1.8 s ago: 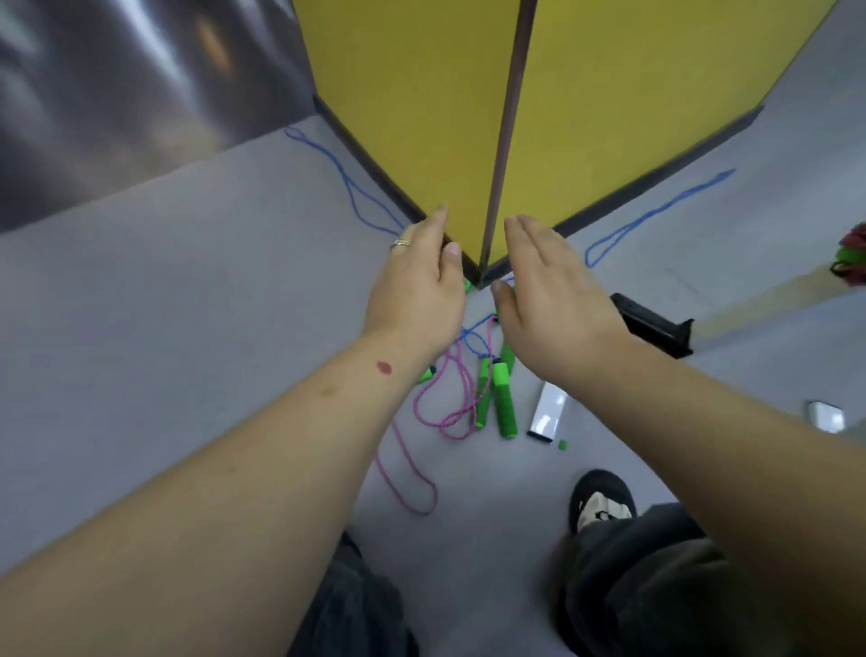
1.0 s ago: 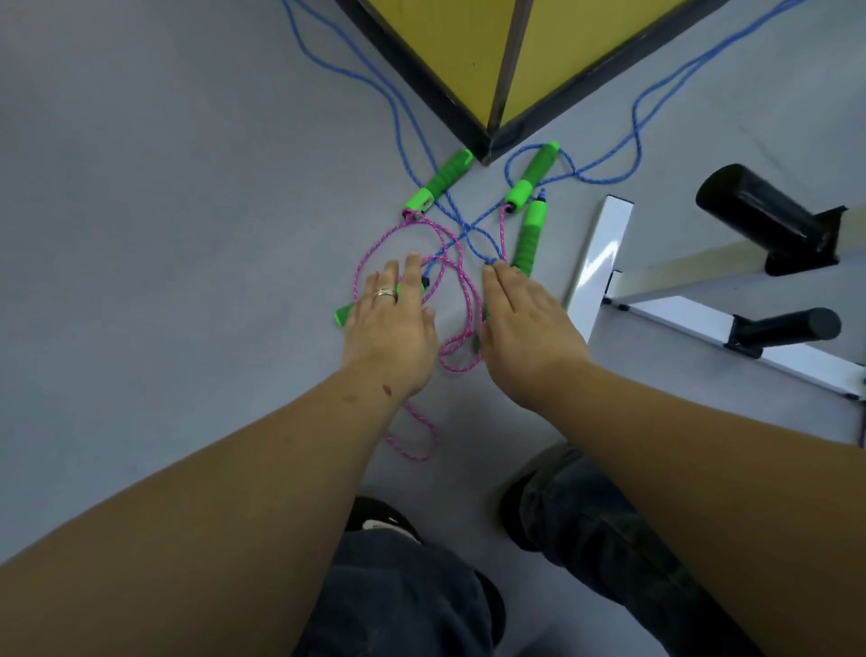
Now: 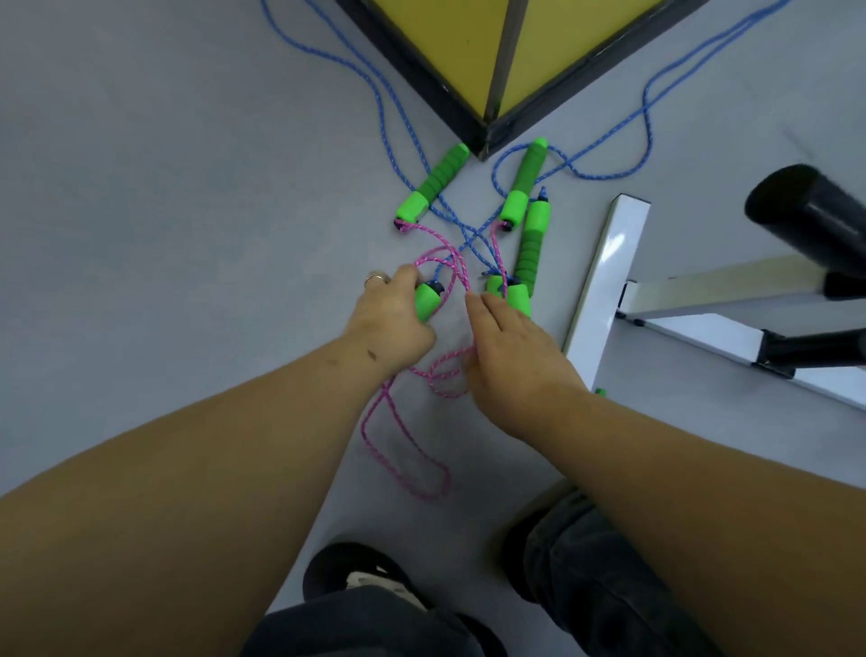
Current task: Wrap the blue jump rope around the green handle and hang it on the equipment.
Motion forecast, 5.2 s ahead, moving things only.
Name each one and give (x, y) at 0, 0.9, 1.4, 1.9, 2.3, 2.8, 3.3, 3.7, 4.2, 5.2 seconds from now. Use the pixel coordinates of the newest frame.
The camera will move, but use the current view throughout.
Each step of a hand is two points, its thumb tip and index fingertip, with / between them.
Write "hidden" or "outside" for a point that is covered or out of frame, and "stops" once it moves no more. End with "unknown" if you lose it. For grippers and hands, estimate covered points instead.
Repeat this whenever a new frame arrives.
pink jump rope with green handles: (444, 271) (396, 258) hidden hidden hidden hidden hidden hidden hidden hidden
left hand: (418, 328)/(416, 286) (319, 328)/(342, 209) unknown
right hand: (470, 348)/(472, 286) (609, 184)/(596, 188) unknown

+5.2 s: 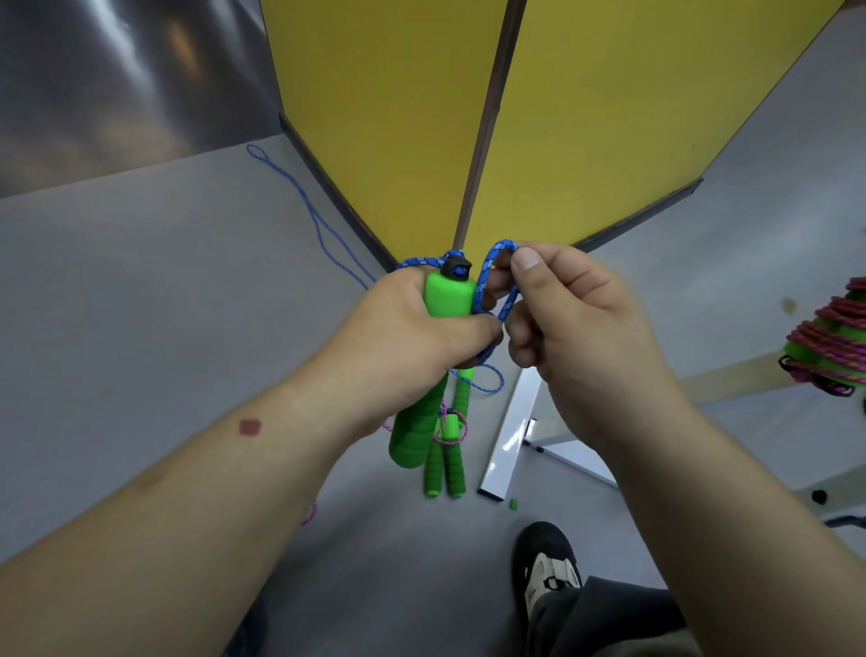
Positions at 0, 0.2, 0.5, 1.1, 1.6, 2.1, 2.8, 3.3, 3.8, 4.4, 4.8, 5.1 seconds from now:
blue jump rope with green handles: (432, 373) (430, 358) (406, 330) (403, 357) (413, 346) (424, 378) (401, 363) (388, 298) (410, 362) (398, 346) (421, 361) (400, 339)
left hand: (496, 326)/(479, 330) (480, 297)/(477, 291) (431, 243)/(424, 236) (461, 292)/(452, 280) (456, 268)/(454, 259) (491, 334)/(485, 308) (466, 313)/(467, 267) (429, 214)/(412, 198) (476, 316)/(461, 283) (462, 284)/(439, 259) (485, 312)/(466, 281) (444, 269)/(422, 248)
right hand: (518, 261)/(495, 269) (498, 284)/(484, 284) (449, 335)/(437, 335) (476, 288)/(465, 309) (473, 294)/(446, 337) (526, 252)/(498, 244) (527, 225)/(495, 215) (439, 327)/(419, 323) (502, 268)/(481, 242) (483, 291)/(464, 280) (485, 286)/(473, 271) (460, 314)/(441, 328)

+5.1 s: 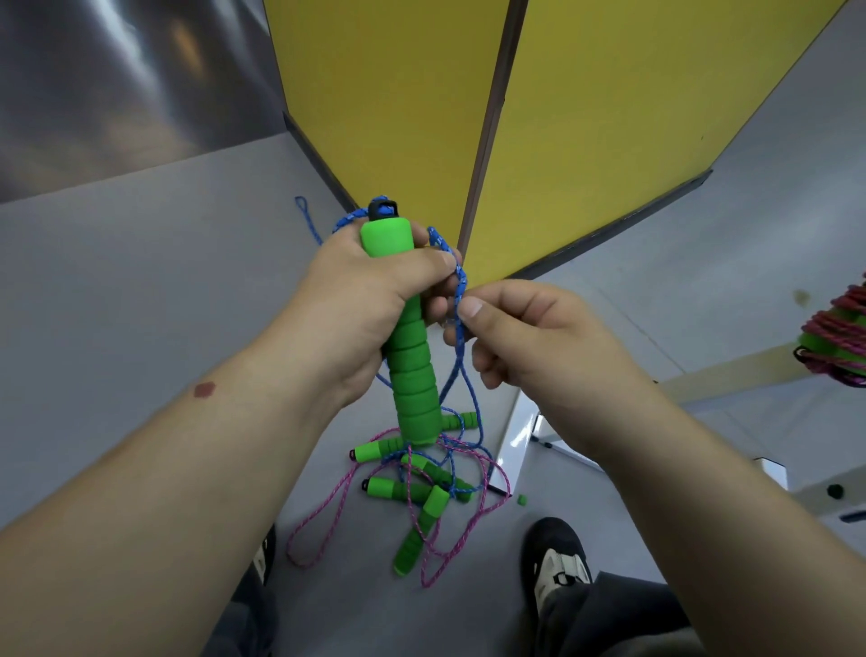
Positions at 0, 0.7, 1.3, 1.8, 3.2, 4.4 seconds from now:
blue jump rope with green handles: (406, 332) (423, 333) (420, 369) (404, 321) (426, 369) (407, 315)
left hand: (450, 261)/(427, 240) (473, 268)/(453, 233) (495, 307)/(492, 279) (448, 246)/(424, 221) (502, 313)/(494, 274) (448, 231)/(433, 208)
right hand: (466, 306)/(447, 320) (487, 277)/(464, 297) (503, 263)/(472, 257) (463, 311)/(447, 324) (511, 264)/(493, 268) (454, 321)/(435, 353)

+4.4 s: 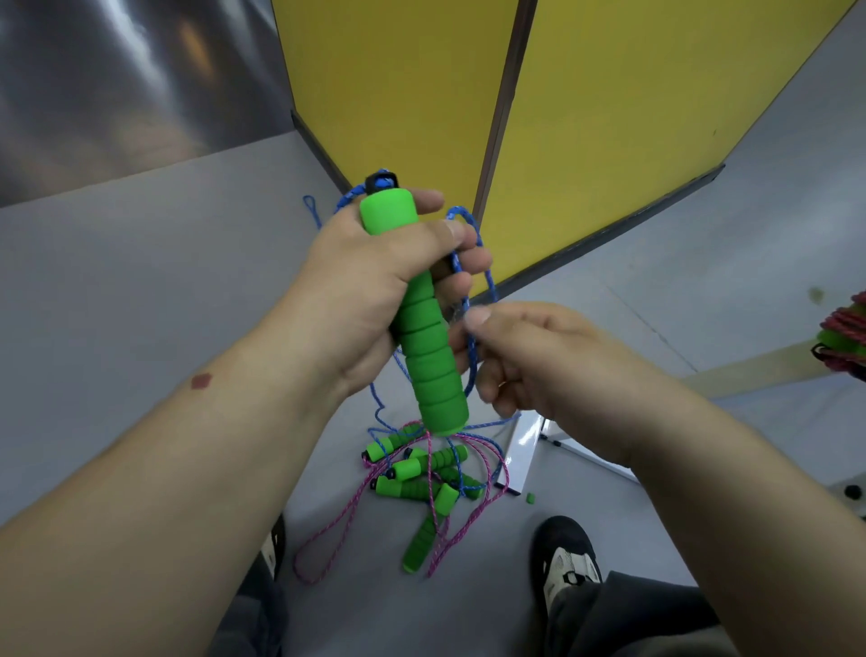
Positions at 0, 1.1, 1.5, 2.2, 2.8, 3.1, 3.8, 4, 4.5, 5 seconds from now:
blue jump rope with green handles: (418, 312) (449, 377) (417, 308) (457, 348) (443, 360) (428, 308) (446, 325) (408, 311) (441, 332) (416, 324)
left hand: (460, 227)/(444, 204) (515, 318)/(513, 246) (455, 227)/(421, 187) (524, 283)/(500, 208) (511, 301)/(500, 238) (469, 223)/(450, 182) (495, 255)/(478, 207) (452, 231)/(430, 190) (495, 256)/(483, 216) (471, 233)/(449, 213)
right hand: (465, 318)/(447, 351) (545, 245)/(513, 249) (478, 316)/(458, 331) (524, 249)/(503, 261) (545, 243)/(521, 230) (475, 327)/(456, 347) (507, 269)/(483, 279) (485, 306)/(464, 317) (509, 276)/(484, 287) (517, 273)/(499, 297)

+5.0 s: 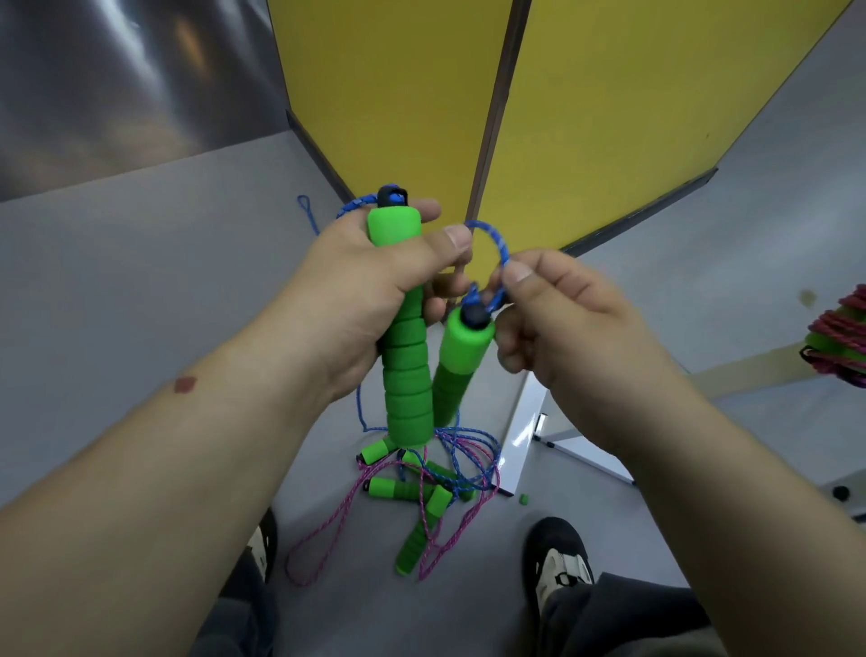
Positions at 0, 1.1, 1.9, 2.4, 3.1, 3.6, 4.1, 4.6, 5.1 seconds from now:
blue jump rope with green handles: (406, 325) (467, 347) (493, 360) (519, 349) (488, 339) (478, 355) (482, 353) (492, 336) (463, 281)
left hand: (461, 234)/(441, 213) (544, 352)/(491, 233) (539, 413)/(513, 323) (511, 414)/(524, 253) (462, 380)/(467, 313) (466, 385)/(471, 320) (477, 386)/(465, 331) (539, 383)/(480, 308) (515, 310)/(461, 294)
right hand: (508, 274)/(490, 298) (546, 229)/(558, 254) (502, 277)/(487, 272) (584, 267)/(557, 246) (540, 253)/(525, 252) (500, 281)/(472, 310) (507, 273)/(491, 312) (542, 255)/(521, 290) (565, 247)/(554, 315)

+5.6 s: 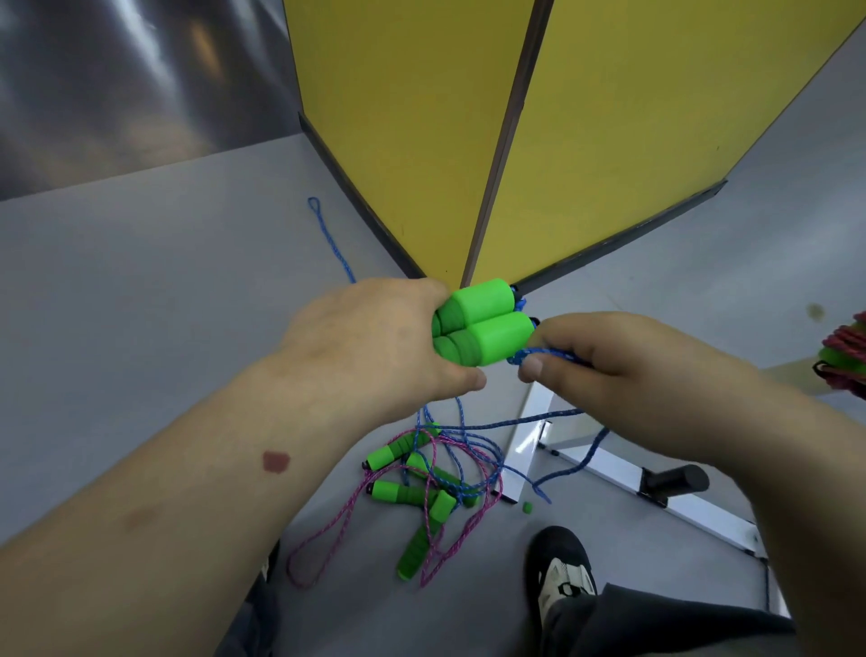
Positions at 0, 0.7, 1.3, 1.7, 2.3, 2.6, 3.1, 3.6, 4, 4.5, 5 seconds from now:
blue jump rope with green handles: (467, 329) (480, 385) (463, 314) (449, 303) (464, 328) (479, 302) (446, 302) (448, 348) (447, 304) (479, 324) (484, 319)
left hand: (491, 370)/(433, 332) (497, 446)/(471, 376) (494, 363)/(451, 310) (485, 351)/(435, 308) (504, 369)/(435, 355) (538, 327)/(475, 342) (481, 334)/(421, 317) (438, 373)/(416, 354) (426, 345)/(409, 314) (483, 364)/(461, 311) (530, 370)/(462, 329)
right hand: (523, 357)/(551, 382) (546, 297)/(546, 315) (508, 369)/(485, 292) (546, 254)/(525, 297) (585, 242)/(534, 270) (598, 244)/(573, 303) (499, 333)/(523, 362) (526, 303)/(521, 322) (524, 334)/(508, 309) (540, 263)/(508, 264) (560, 250)/(519, 275)

